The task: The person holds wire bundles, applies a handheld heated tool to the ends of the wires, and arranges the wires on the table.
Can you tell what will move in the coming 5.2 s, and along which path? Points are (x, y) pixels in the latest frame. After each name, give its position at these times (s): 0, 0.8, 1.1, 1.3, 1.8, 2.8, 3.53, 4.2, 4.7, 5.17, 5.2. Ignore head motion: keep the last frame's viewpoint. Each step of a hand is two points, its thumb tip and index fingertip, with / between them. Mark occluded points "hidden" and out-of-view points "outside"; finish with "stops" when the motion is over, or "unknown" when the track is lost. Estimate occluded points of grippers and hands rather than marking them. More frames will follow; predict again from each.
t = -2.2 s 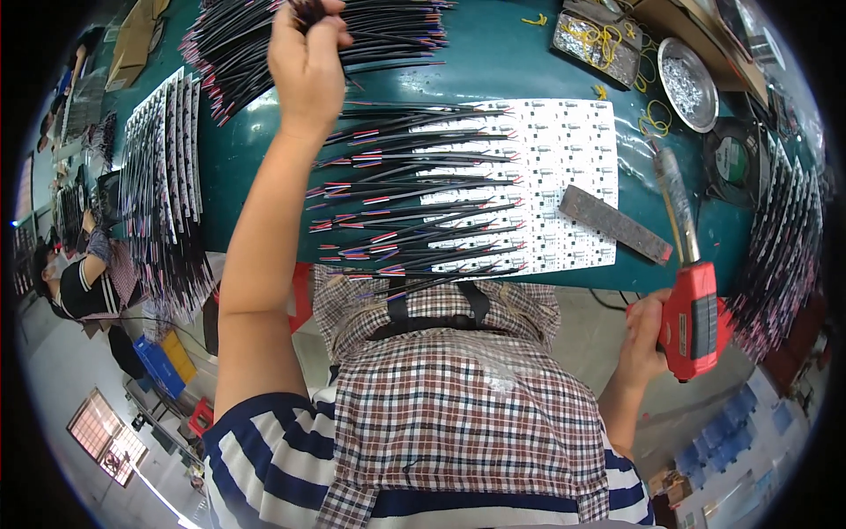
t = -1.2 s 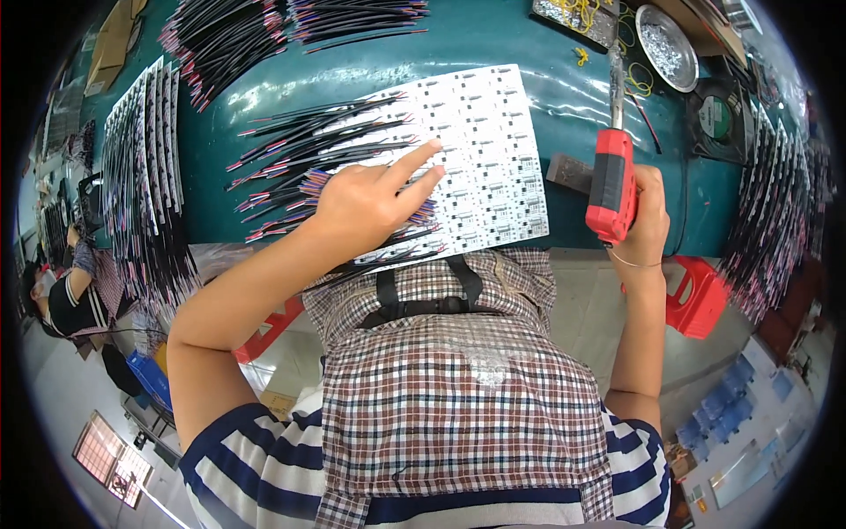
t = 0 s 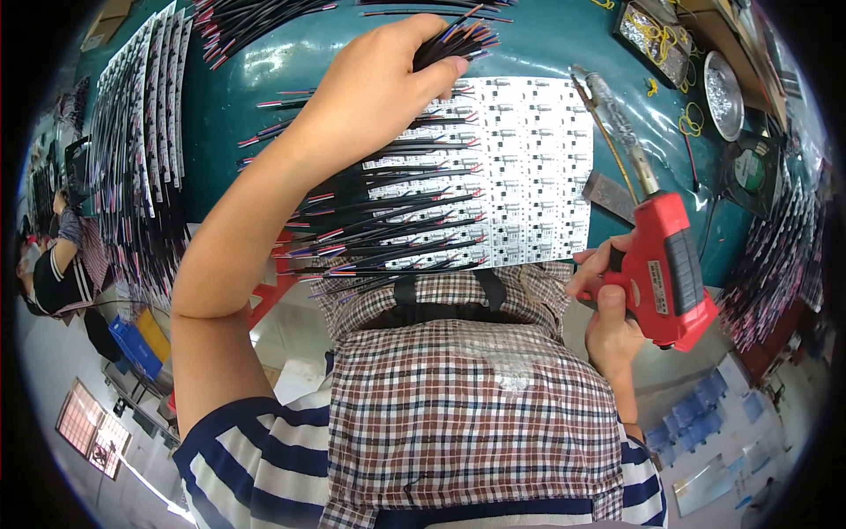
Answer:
red soldering gun: (665, 251) (628, 226) (623, 218) (620, 216) (630, 219) (635, 231) (640, 226) (626, 246) (618, 240) (620, 252) (620, 252)
black wire bundle with blue tips: (420, 60) (444, 67) (443, 68) (443, 68) (449, 67) (452, 58) (446, 55) (439, 94) stops
left hand: (461, 63)/(451, 52) (462, 75)/(436, 78) (461, 74)/(436, 78) (460, 73)/(436, 77) (457, 74)/(434, 78) (452, 72)/(438, 76) (466, 58)/(450, 54) (462, 100)/(445, 90) stops
right hand: (607, 292)/(612, 236) (561, 254)/(573, 232) (565, 243)/(579, 222) (563, 242)/(583, 211) (574, 239)/(582, 223) (575, 250)/(586, 230) (581, 240)/(590, 225) (566, 268)/(581, 244) (562, 265)/(573, 244) (562, 270)/(573, 258) (561, 270)/(573, 259)

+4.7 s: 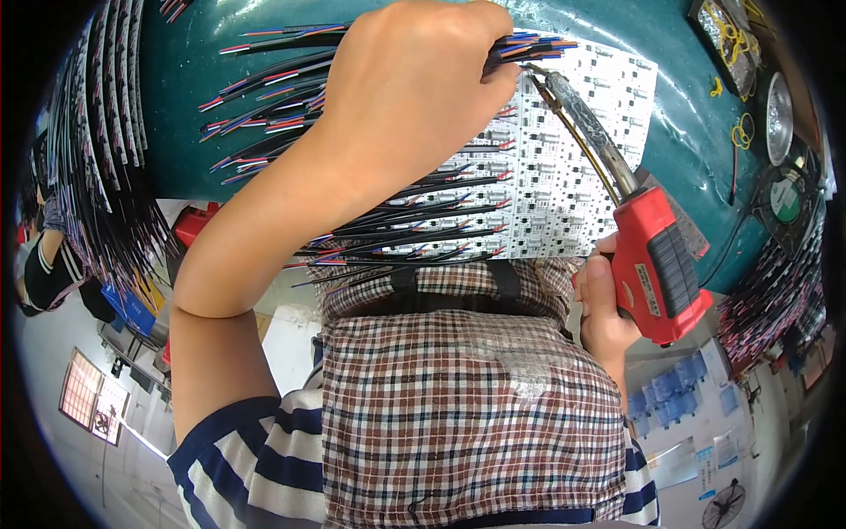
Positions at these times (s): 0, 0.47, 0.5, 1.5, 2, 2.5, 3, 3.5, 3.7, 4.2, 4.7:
red soldering gun: (653, 247) (652, 259) (652, 259) (666, 271) (656, 281) (640, 267) (642, 275) (635, 274) (647, 283) (651, 289) (635, 290)
black wire bundle with blue tips: (492, 53) (487, 49) (487, 49) (484, 30) (483, 80) (488, 85) (490, 83) (488, 80) (492, 79) (485, 49) (484, 113)
left hand: (511, 62)/(484, 47) (507, 60)/(484, 43) (509, 60)/(486, 42) (516, 47)/(489, 25) (512, 87)/(493, 72) (506, 99)/(486, 78) (497, 98)/(471, 86) (507, 97)/(488, 77) (504, 97)/(478, 83) (501, 59)/(483, 38) (507, 127)/(483, 106)
right hand: (588, 260)/(604, 239) (588, 266)/(602, 255) (587, 266)/(601, 255) (599, 271)/(618, 253) (593, 284)/(609, 262) (579, 276)/(591, 266) (581, 280)/(592, 271) (578, 280)/(587, 275) (581, 284)/(594, 272) (587, 289)/(605, 265) (576, 294)/(588, 277)

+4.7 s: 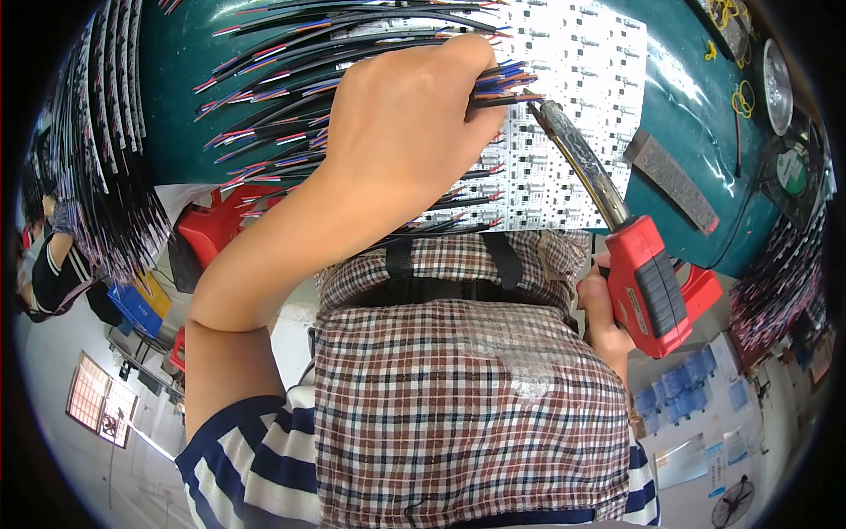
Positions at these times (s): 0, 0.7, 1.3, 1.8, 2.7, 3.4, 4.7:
red soldering gun: (644, 271) (638, 265) (641, 264) (628, 260) (649, 280) (622, 258) (633, 271)
black wire bundle with blue tips: (476, 87) (488, 84) (489, 77) (490, 77) (469, 45) (482, 96) (492, 98)
left hand: (500, 101)/(475, 80) (497, 96)/(478, 74) (496, 90)/(479, 67) (499, 92)/(488, 62) (490, 52)/(487, 29) (506, 104)/(484, 87) (500, 105)/(492, 85)
right hand: (582, 277)/(594, 260) (573, 271)/(586, 262) (573, 269)/(587, 258) (569, 267)/(581, 260) (589, 277)/(602, 263) (562, 267)/(574, 259) (578, 271)/(588, 259)

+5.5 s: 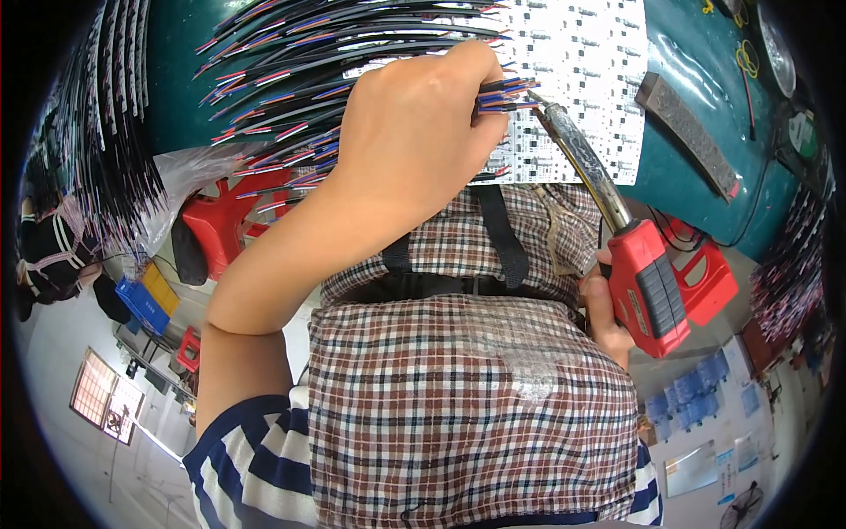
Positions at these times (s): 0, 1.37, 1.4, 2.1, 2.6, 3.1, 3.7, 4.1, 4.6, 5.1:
red soldering gun: (644, 272) (635, 268) (635, 268) (667, 280) (674, 285) (649, 282) (629, 260) (623, 255) (628, 264) (626, 266)
black wire bundle with blue tips: (481, 98) (483, 85) (483, 86) (422, 27) (337, 81) (481, 92) (475, 94) (478, 93) (486, 89) (485, 82)
left hand: (496, 103)/(482, 90) (498, 95)/(484, 78) (498, 94)/(483, 78) (441, 20)/(442, 24) (431, 33)/outside (499, 107)/(489, 81) (504, 104)/(485, 86) (505, 105)/(487, 85) (508, 104)/(493, 81) (509, 100)/(496, 73)
right hand: (589, 277)/(599, 258) (573, 278)/(586, 266) (574, 278)/(588, 265) (606, 274)/(617, 258) (612, 275)/(624, 255) (591, 281)/(604, 266) (569, 273)/(580, 258) (565, 268)/(576, 255) (568, 272)/(580, 261) (567, 272)/(580, 262)

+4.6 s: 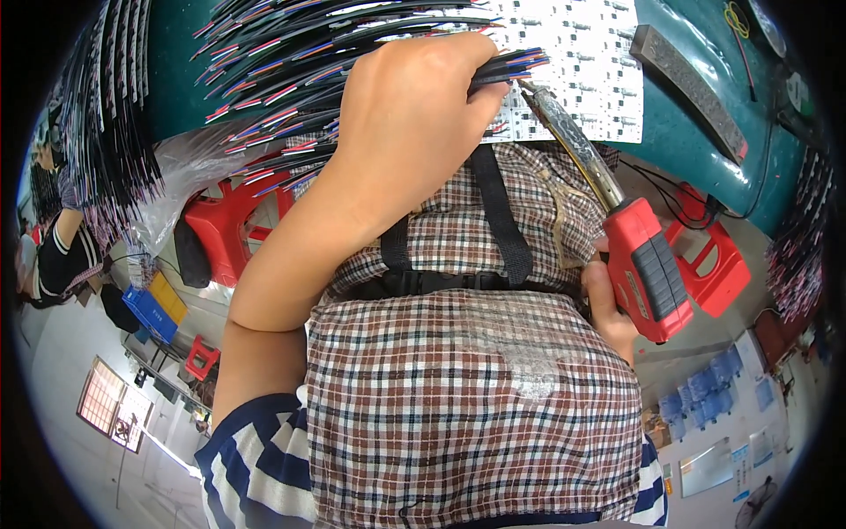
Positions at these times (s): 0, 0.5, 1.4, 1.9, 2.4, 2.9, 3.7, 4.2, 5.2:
red soldering gun: (640, 254) (638, 257) (649, 259) (660, 271) (645, 263) (642, 256) (642, 262) (669, 269) (709, 260)
black wire bundle with blue tips: (477, 71) (475, 65) (489, 68) (479, 24) (473, 95) (474, 88) (474, 82) (482, 71) outside
left hand: (501, 86)/(484, 64) (502, 82)/(487, 55) (501, 80)/(484, 62) (498, 45)/(485, 20) (505, 106)/(485, 85) (503, 103)/(483, 79) (503, 98)/(488, 67) (499, 87)/(487, 58) unknown
right hand: (577, 266)/(589, 253) (576, 266)/(589, 254) (585, 267)/(595, 255) (599, 270)/(611, 255) (590, 274)/(603, 256) (583, 269)/(593, 257) (582, 274)/(595, 258) (604, 266)/(612, 256) (661, 252)/(668, 242)

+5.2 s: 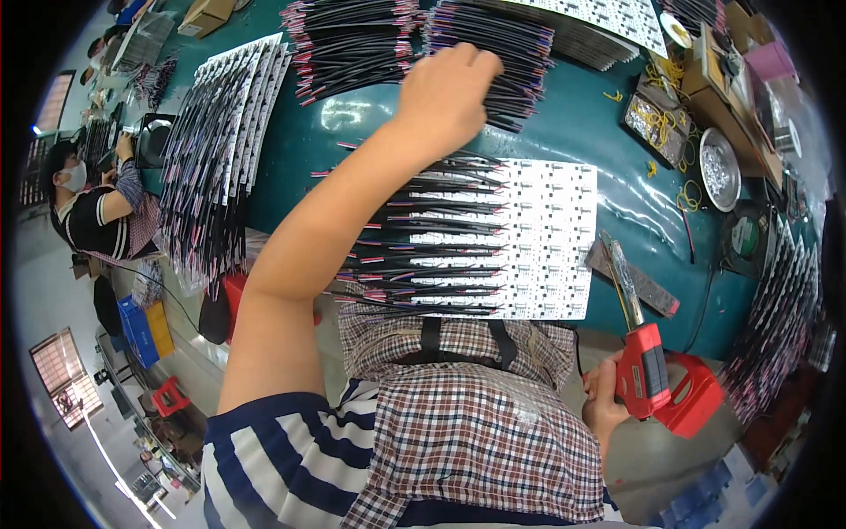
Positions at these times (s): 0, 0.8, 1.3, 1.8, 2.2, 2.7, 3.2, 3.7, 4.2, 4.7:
red soldering gun: (642, 361) (646, 354) (674, 354) (671, 335) (638, 308) (633, 294) (646, 299) (640, 306) (644, 308) (635, 314)
black wire bundle with red and white tips: hidden (367, 63) (323, 45) (411, 52) (508, 173) (504, 178) (507, 181) (502, 176) stops
left hand: (466, 97)/(487, 69) (365, 71)/(358, 59) (334, 41)/(339, 36) (444, 62)/(434, 55) (527, 186)/(514, 165) (522, 187)/(507, 172) (520, 191)/(504, 175) (521, 182)/(498, 179) (519, 183)/(495, 182) (525, 183)/(505, 179)
right hand: (605, 361)/(611, 353) (603, 354)/(611, 347) (629, 347)/(634, 340) (621, 336)/(631, 323) (593, 325)/(606, 307) (589, 315)/(605, 293) (598, 318)/(607, 301) (594, 326)/(604, 310) (592, 327)/(601, 312) (587, 333)/(597, 318)

